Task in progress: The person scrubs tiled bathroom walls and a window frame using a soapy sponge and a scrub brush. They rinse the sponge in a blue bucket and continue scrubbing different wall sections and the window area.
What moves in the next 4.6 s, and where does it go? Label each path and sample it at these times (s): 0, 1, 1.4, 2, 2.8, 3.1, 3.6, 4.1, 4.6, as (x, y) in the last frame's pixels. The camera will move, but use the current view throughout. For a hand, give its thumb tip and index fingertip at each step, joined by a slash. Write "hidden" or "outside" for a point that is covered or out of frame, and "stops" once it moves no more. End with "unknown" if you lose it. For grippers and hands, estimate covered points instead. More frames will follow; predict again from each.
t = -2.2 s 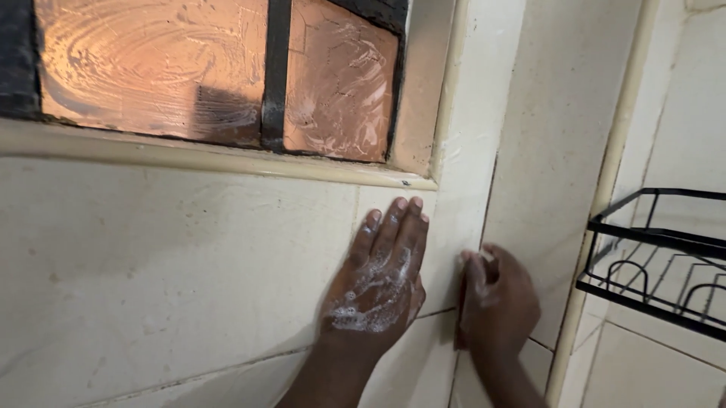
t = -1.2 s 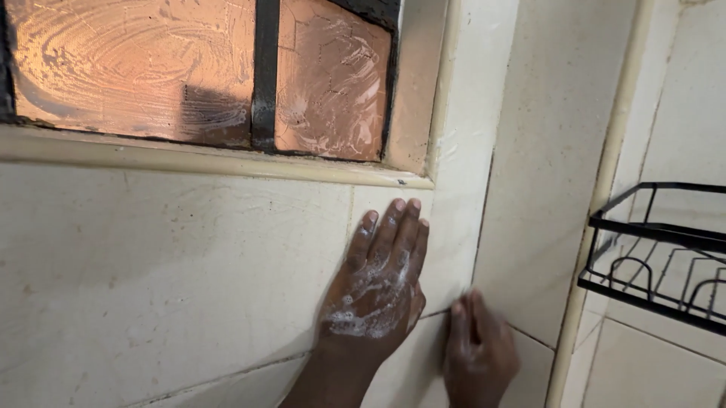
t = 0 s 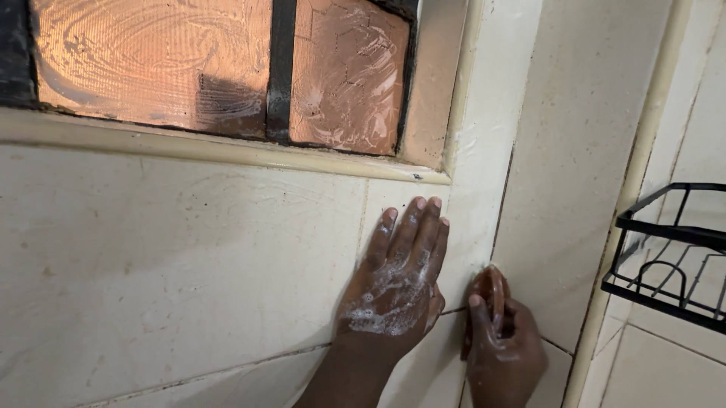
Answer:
brown scrub brush with pale bristles: (485, 304) (491, 271) (489, 296) (361, 374) (389, 365) (316, 399) (287, 378) (319, 381) (357, 328)
left hand: (432, 289)/(439, 219) (428, 288)/(435, 222) (425, 292)/(437, 229) (317, 352)/(251, 296) outside (153, 407)/outside (179, 389)/(0, 390) (219, 376)/(52, 387) (245, 403)/(105, 359)
right hand: (477, 296)/(496, 296) (481, 256)/(503, 264) (489, 285)/(504, 297) (378, 370)/(397, 342) (391, 328)/(406, 333) (333, 364)/(363, 349) (276, 374)/(323, 329) (311, 382)/(349, 338) (325, 343)/(365, 304)

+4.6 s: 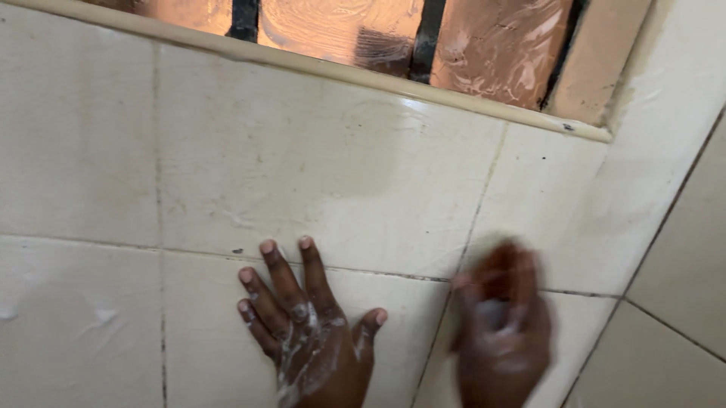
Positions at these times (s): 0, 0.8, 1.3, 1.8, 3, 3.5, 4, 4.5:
brown scrub brush with pale bristles: (495, 281) (280, 338) (187, 308) (205, 222) outside outside outside outside
left hand: (380, 308)/(300, 234) (151, 284)/(82, 224) (90, 291)/outside (54, 292)/outside outside outside outside outside
right hand: (459, 283)/(507, 261) (279, 347)/(313, 307) (190, 321)/(240, 282) (176, 246)/(234, 219) outside/(15, 195) outside outside outside

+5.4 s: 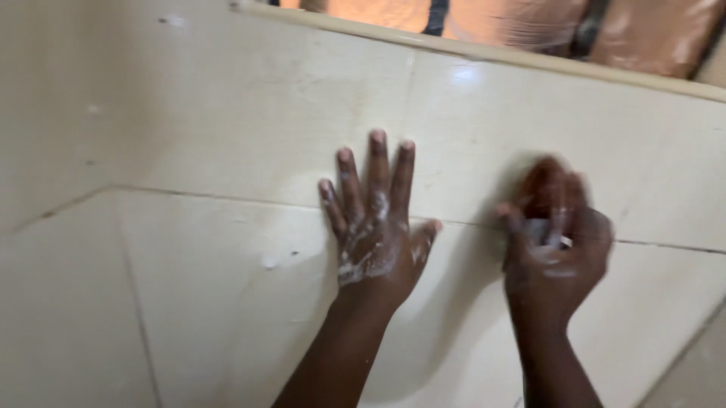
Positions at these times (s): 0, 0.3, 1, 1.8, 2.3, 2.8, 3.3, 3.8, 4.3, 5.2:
brown scrub brush with pale bristles: (542, 198) (529, 225) (652, 258) (671, 191) (652, 226) (558, 288) (543, 296) (558, 288) outside (679, 276)
left hand: (438, 225)/(405, 145) (490, 238)/(464, 175) (531, 224)/(464, 161) (468, 211)/(391, 155) (453, 218)/(383, 161) (443, 228)/(394, 173) (465, 258)/(430, 204) (540, 262)/(508, 210) (597, 282)/(555, 217) (490, 274)/(424, 215)
right hand: (496, 208)/(556, 175) (508, 235)/(567, 199) (607, 249)/(657, 222) (617, 192)/(679, 173) (601, 217)/(657, 202) (527, 278)/(574, 260) (518, 295)/(556, 277) (572, 306)/(587, 273) outside (660, 267)/(667, 250)

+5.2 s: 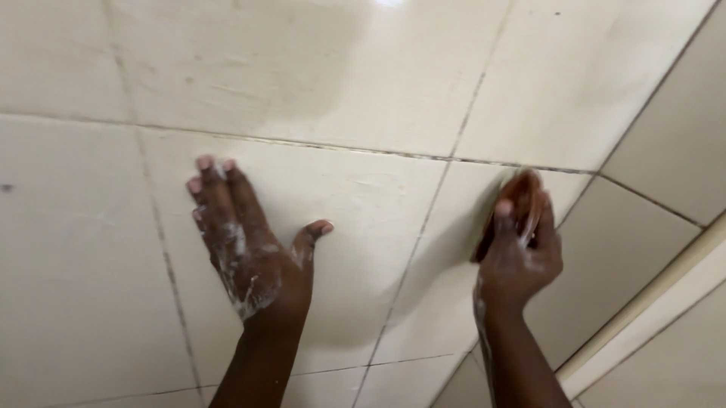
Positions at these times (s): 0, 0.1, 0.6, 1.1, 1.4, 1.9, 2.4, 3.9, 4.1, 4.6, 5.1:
brown scrub brush with pale bristles: (513, 213) (482, 199) (401, 204) (419, 211) (399, 277) (423, 280) (475, 286) (395, 264) (408, 254) (411, 291) (503, 228)
left hand: (333, 230)/(226, 165) (322, 231)/(210, 171) (306, 243)/(223, 181) (310, 258)/(236, 182) (312, 254)/(237, 180) (371, 250)/(298, 180) (415, 258)/(357, 184) (322, 272)/(278, 177) (327, 264)/(278, 177) (400, 243)/(372, 178) (391, 242)/(406, 196)
right hand: (497, 206)/(507, 187) (472, 205)/(493, 187) (386, 215)/(416, 198) (405, 211)/(436, 189) (387, 276)/(405, 259) (410, 284)/(431, 259) (466, 284)/(477, 257) (414, 281)/(417, 258) (427, 267)/(429, 256) (408, 298)/(409, 288) (474, 234)/(499, 239)

